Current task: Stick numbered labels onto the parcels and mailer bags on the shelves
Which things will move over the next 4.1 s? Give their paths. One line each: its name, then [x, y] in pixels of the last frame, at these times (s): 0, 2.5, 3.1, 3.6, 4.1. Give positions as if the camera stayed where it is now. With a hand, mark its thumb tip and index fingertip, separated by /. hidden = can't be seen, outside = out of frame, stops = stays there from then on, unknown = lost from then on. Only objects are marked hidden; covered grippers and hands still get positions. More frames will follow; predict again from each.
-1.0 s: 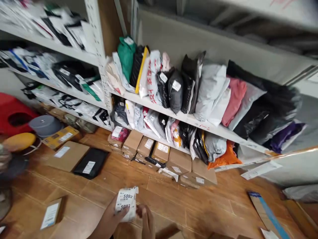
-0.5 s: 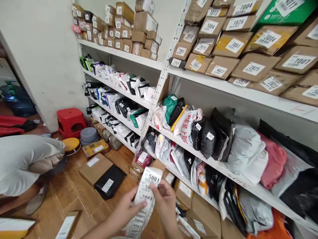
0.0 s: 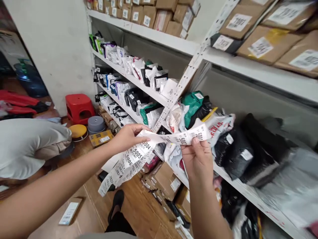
long strip of numbered labels: [148, 143] [155, 55] [149, 41] [149, 35] [149, 34]
white label 5001: [199, 136] [157, 48] [157, 18] [153, 16] [153, 16]
white label 5002: [182, 140] [155, 56] [152, 35] [150, 23] outside
white label 5003: [164, 139] hidden [148, 40] [149, 32] [152, 23]
white label 5004: [145, 145] hidden hidden hidden [148, 38]
left hand: [150, 139]/[152, 134] [155, 51]/[157, 57] [149, 34]/[153, 40] [150, 22]/[153, 30] [151, 25]/[154, 32]

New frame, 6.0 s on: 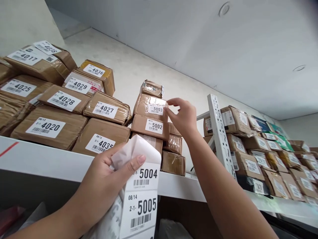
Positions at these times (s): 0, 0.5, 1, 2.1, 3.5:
long strip of numbered labels: [141, 199] [142, 192] [152, 193] [141, 181] [149, 194]
white label 5004: [144, 176] [146, 167] [156, 169] [148, 141] [154, 90]
white label 5005: [141, 209] [142, 193] [152, 197] [145, 165] [152, 170]
white label 5006: [149, 232] [140, 225] [149, 225] [141, 195] [151, 202]
left hand: [151, 155]/[144, 164] [151, 143]/[145, 150] [155, 167]/[142, 150] [148, 138]/[134, 153] [151, 172]/[143, 176]
right hand: [164, 107]/[163, 107] [149, 147]/[154, 140] [162, 141]/[164, 142] [153, 130]/[156, 135] [159, 118]/[148, 115]

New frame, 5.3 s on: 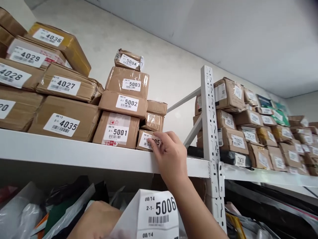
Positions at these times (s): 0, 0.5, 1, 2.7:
long strip of numbered labels: hidden hidden [138, 205] [146, 191]
white label 5006: hidden hidden [142, 182] [150, 123]
white label 5007: hidden hidden [141, 206] [149, 165]
right hand: [153, 139]/[150, 132] [166, 157]/[163, 141] [141, 181]/[141, 175] [147, 173]/[150, 162]

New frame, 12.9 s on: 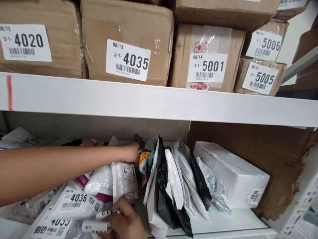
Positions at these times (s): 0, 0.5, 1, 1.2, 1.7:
small whitish mailer bag: [128, 176] [124, 169] [125, 170] [124, 169] [122, 166]
left hand: [138, 163]/[136, 157] [118, 174]/[129, 173] [117, 168]/[121, 169] [113, 172]/[118, 165] [104, 182]/[102, 179]

